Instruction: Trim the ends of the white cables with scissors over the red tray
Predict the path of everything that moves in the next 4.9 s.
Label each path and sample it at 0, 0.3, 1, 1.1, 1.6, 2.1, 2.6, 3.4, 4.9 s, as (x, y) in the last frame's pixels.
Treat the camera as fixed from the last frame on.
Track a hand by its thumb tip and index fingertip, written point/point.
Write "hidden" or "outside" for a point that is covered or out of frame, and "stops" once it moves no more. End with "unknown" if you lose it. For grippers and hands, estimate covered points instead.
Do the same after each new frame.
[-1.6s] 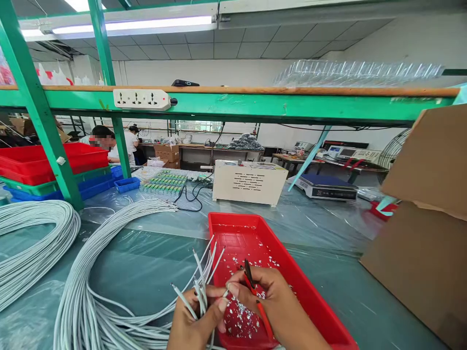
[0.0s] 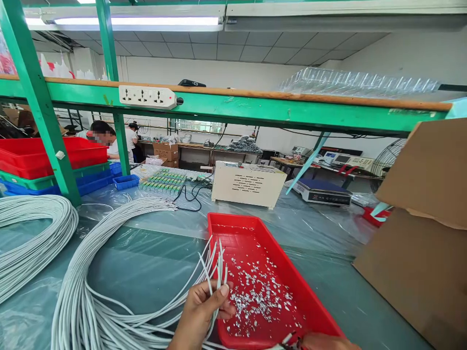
red-handled scissors: hidden (307, 335) (270, 298) (272, 296) (262, 295) (263, 297) (260, 300) (256, 308) (270, 296)
bunch of white cables: (215, 277) (225, 285) (219, 281) (214, 279) (211, 278) (212, 280) (206, 280) (213, 311) (215, 297)
left hand: (228, 284)/(231, 292) (248, 298)/(236, 296) (249, 288)/(253, 293) (241, 282)/(244, 282) (238, 278)/(235, 301) (240, 284)/(239, 292) (238, 289)/(231, 289) (230, 295)/(239, 296) (236, 289)/(243, 293)

